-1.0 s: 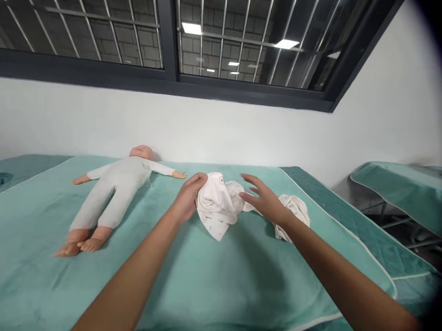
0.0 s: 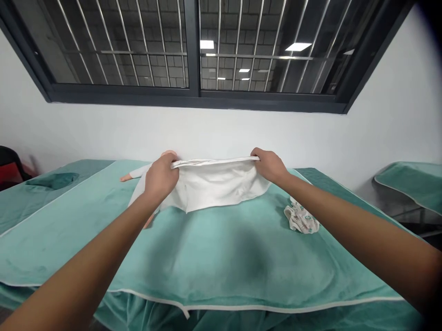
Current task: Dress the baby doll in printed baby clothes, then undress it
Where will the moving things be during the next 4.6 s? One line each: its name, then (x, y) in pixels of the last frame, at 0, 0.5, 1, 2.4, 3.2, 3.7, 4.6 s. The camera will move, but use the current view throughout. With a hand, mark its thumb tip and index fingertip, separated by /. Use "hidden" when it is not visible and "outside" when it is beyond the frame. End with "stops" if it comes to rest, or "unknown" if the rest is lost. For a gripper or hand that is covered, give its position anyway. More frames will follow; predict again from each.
white printed baby shirt: (218, 184) (225, 206) (222, 211) (224, 202) (227, 201) stops
left hand: (175, 167)/(180, 165) (188, 180)/(184, 180) (214, 193)/(212, 193) (219, 195)/(212, 189) (218, 195)/(214, 189) stops
right hand: (259, 161)/(251, 159) (265, 180)/(262, 178) (233, 190)/(234, 190) (231, 205)/(230, 199) (267, 193)/(271, 198) (274, 179)/(275, 179) (262, 187)/(260, 183)

